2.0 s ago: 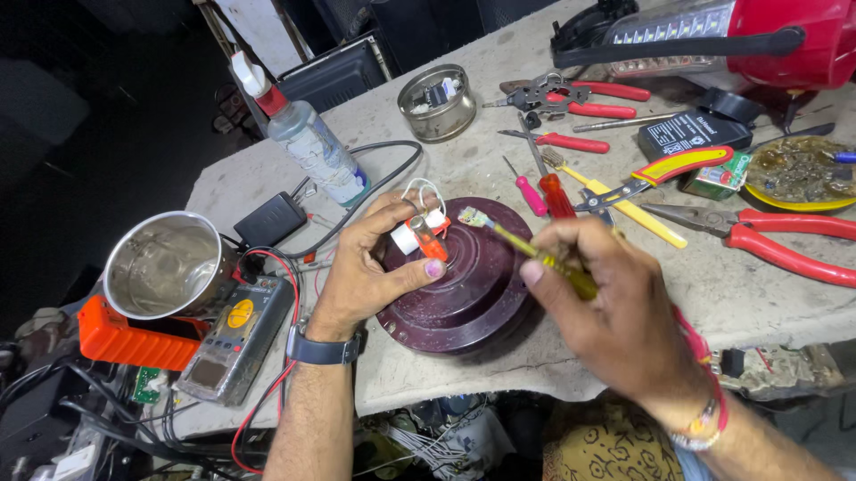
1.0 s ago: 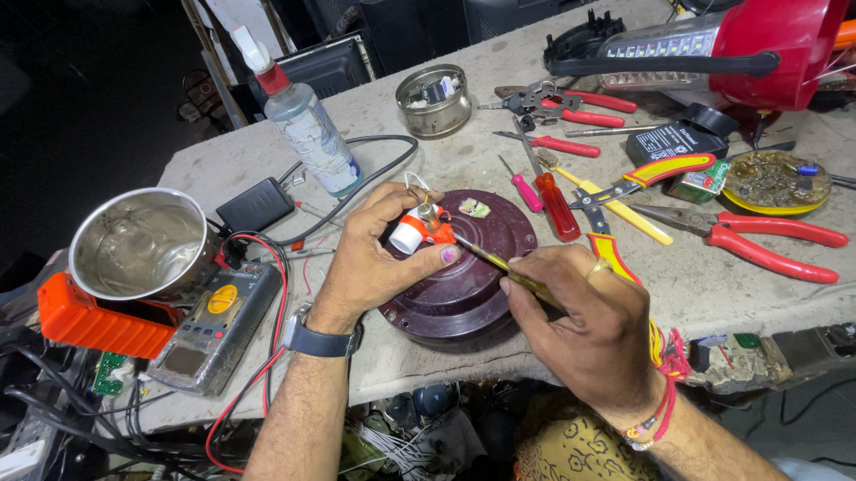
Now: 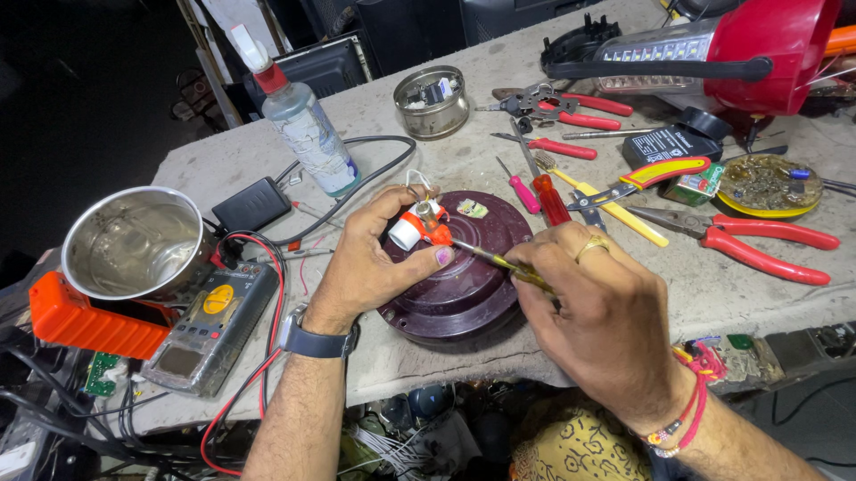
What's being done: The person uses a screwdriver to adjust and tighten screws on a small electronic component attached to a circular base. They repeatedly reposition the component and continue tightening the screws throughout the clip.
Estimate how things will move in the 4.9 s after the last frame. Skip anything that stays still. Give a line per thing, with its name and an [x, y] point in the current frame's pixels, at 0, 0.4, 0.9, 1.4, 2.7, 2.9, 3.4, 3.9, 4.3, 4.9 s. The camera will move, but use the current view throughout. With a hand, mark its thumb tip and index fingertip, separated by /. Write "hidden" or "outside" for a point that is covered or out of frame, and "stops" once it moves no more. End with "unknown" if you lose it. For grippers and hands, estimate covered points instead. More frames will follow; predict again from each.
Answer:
yellow-handled tester screwdriver: [514, 269] [511, 219] [458, 235] [450, 222] [421, 244] [424, 252] [428, 241] [429, 236] [438, 225] [461, 203]
left hand: [448, 258]/[434, 200] [434, 259]/[423, 172] [426, 251]/[440, 204] [425, 248]/[435, 198] [430, 264]/[426, 204] [431, 269]/[428, 205] [438, 265]/[429, 209] [440, 263]/[426, 207] stops
right hand: [524, 279]/[521, 257] [489, 235]/[507, 217] [462, 252]/[456, 230] [453, 235]/[442, 215] [461, 244]/[460, 233] [460, 255]/[463, 242] [464, 249]/[461, 227] [461, 245]/[460, 226] [458, 241]/[451, 219] [455, 229]/[446, 221]

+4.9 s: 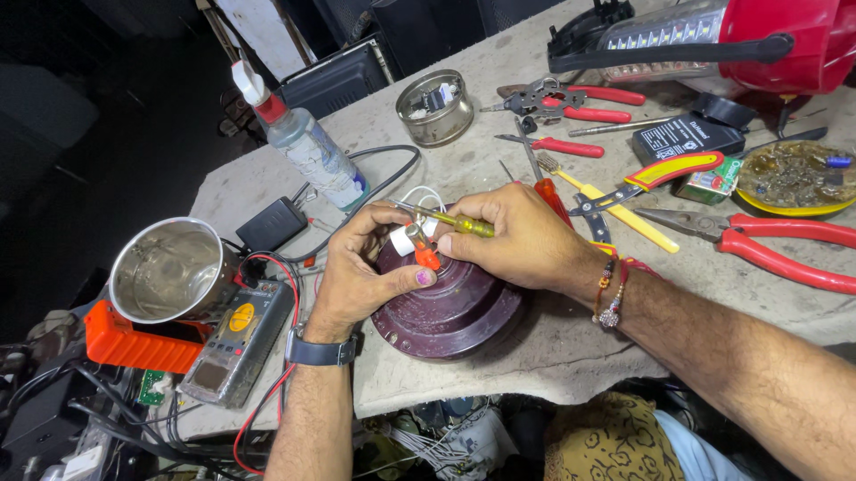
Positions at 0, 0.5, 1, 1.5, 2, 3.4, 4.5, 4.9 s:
yellow-handled tester screwdriver: [451, 219] [442, 231] [431, 270] [423, 272] [427, 255] [502, 236] [448, 282] [433, 292]
left hand: [432, 277]/[414, 220] [423, 277]/[424, 218] [423, 276]/[425, 215] [425, 284]/[419, 221] [426, 277]/[419, 221] [433, 284]/[425, 219] [436, 278]/[417, 172] [436, 282]/[417, 176]
right hand: [445, 246]/[439, 237] [445, 256]/[450, 248] [439, 269]/[430, 249] [442, 274]/[442, 251] [446, 267]/[437, 246] [485, 253]/[484, 240] [460, 291]/[462, 241] [455, 296]/[436, 241]

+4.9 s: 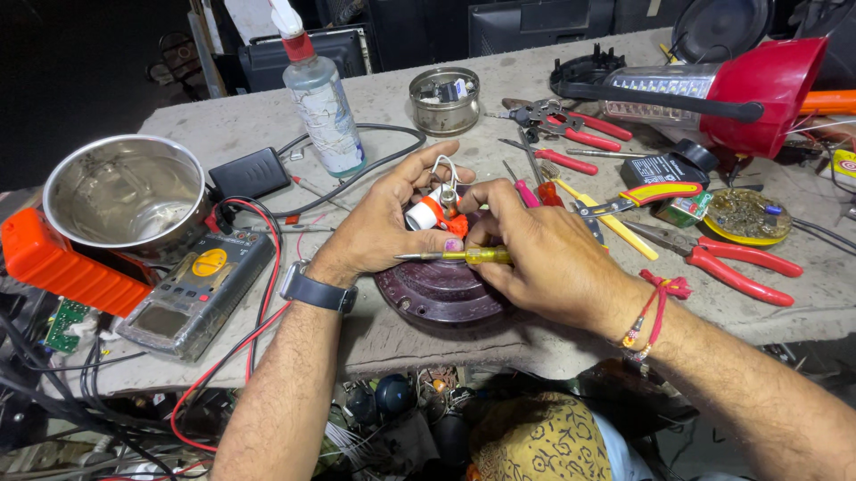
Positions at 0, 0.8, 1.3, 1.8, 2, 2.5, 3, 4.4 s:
yellow-handled tester screwdriver: [461, 255] [478, 257] [518, 191] [489, 218] [482, 223] [494, 211] [513, 180] [526, 265]
left hand: [460, 248]/[457, 144] [456, 249]/[455, 148] [459, 247]/[457, 149] [462, 248]/[460, 152] [460, 247]/[449, 145] [460, 244]/[443, 138] [462, 248]/[453, 131] [463, 246]/[478, 126]
right hand: [479, 263]/[477, 205] [481, 269]/[471, 255] [494, 212]/[505, 213] [474, 230]/[485, 218] [475, 234]/[484, 220] [466, 223]/[485, 211] [475, 216]/[501, 219] [520, 283]/[529, 253]

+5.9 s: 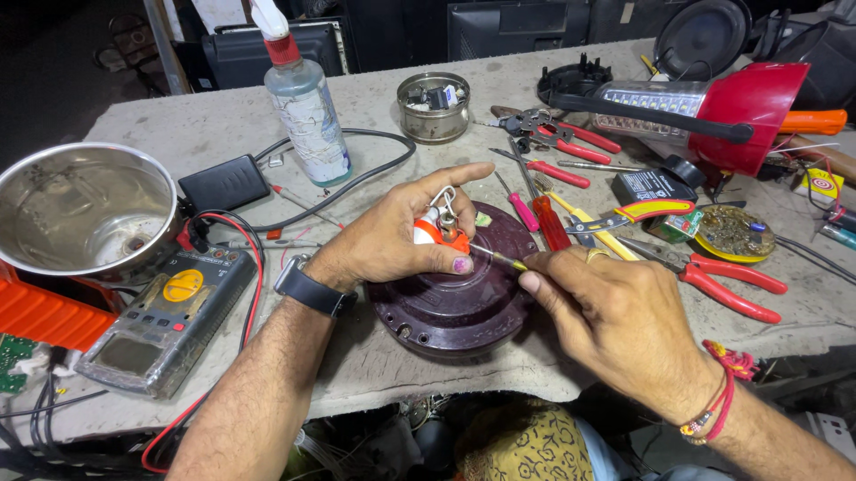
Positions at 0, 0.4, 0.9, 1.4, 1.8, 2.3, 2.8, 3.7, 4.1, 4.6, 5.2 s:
yellow-handled tester screwdriver: [519, 266] [527, 267] [515, 269] [517, 269] [516, 270] [545, 275] [549, 283] [531, 288] [529, 288] [519, 272] [512, 273]
left hand: [466, 275]/[488, 167] [469, 274]/[489, 166] [470, 275]/[487, 164] [474, 277]/[487, 163] [475, 280]/[490, 165] [469, 277]/[487, 169] [476, 241]/[474, 174] [477, 222]/[457, 215] [477, 226]/[460, 218] [461, 229]/[468, 201] [458, 235]/[473, 203]
right hand: [528, 286]/[537, 277] [527, 286]/[543, 260] [527, 292]/[538, 279] [524, 285]/[538, 284] [521, 296]/[533, 276] [552, 295]/[550, 262] [538, 292]/[550, 258] [527, 306]/[539, 273] [526, 307]/[537, 274] [529, 295]/[530, 273] [520, 291]/[542, 289]

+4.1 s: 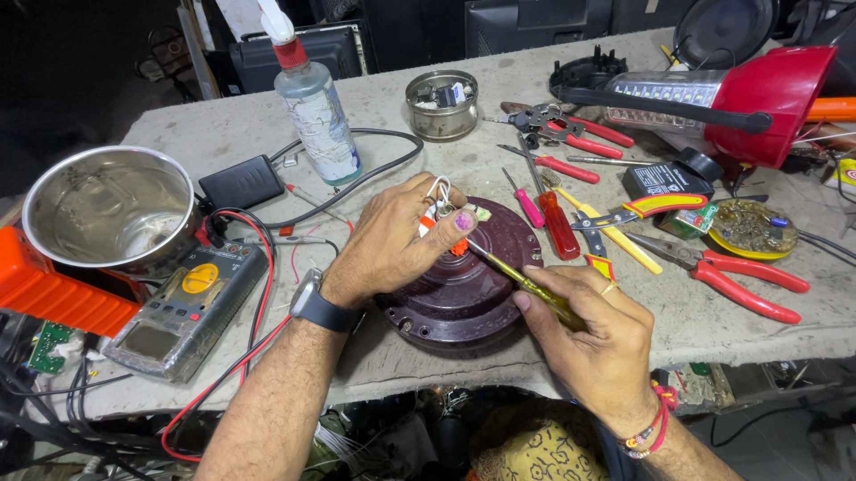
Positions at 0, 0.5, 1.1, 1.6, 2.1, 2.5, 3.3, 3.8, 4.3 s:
yellow-handled tester screwdriver: [526, 283] [514, 267] [510, 268] [514, 273] [512, 275] [511, 273] [515, 274] [519, 283] [505, 275]
left hand: [471, 220]/[458, 213] [456, 223]/[466, 196] [452, 229]/[469, 198] stops
right hand: [522, 302]/[534, 269] [523, 289]/[526, 268] [517, 286]/[539, 284] [508, 297]/[530, 276] [517, 295]/[537, 283] [497, 290]/[512, 265] [517, 295]/[522, 273] [518, 267]/[515, 287] [510, 277]/[515, 266]

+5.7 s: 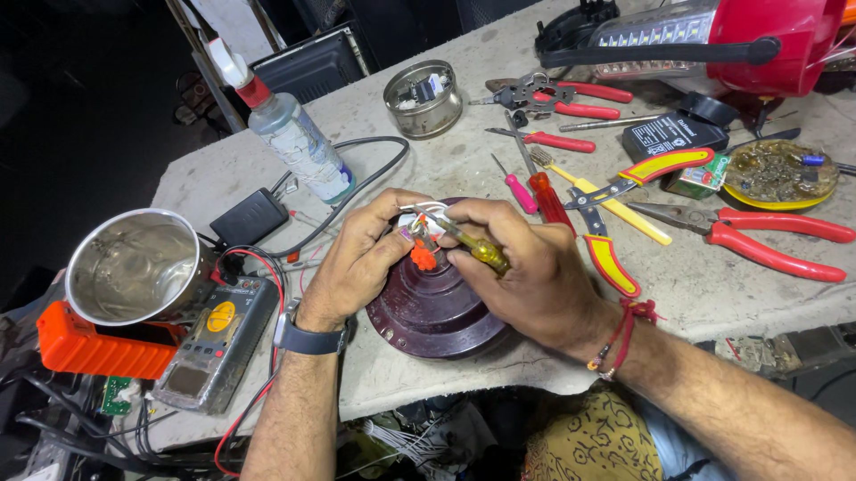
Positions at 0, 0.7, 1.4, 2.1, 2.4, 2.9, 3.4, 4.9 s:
yellow-handled tester screwdriver: [471, 243] [454, 234] [528, 283] [510, 307] [504, 305] [506, 287] [517, 304] [508, 292]
left hand: [411, 235]/[431, 208] [417, 230]/[440, 207] [416, 227]/[431, 215] [413, 230]/[445, 223] [413, 229]/[446, 223] [414, 231]/[445, 221] [424, 242]/[428, 220] [418, 238]/[417, 228]
right hand: [451, 255]/[456, 206] [446, 245]/[455, 203] [515, 305]/[535, 246] [509, 324]/[520, 289] [506, 319]/[519, 295] [508, 306]/[523, 279] [520, 319]/[534, 297] [501, 308]/[513, 287]

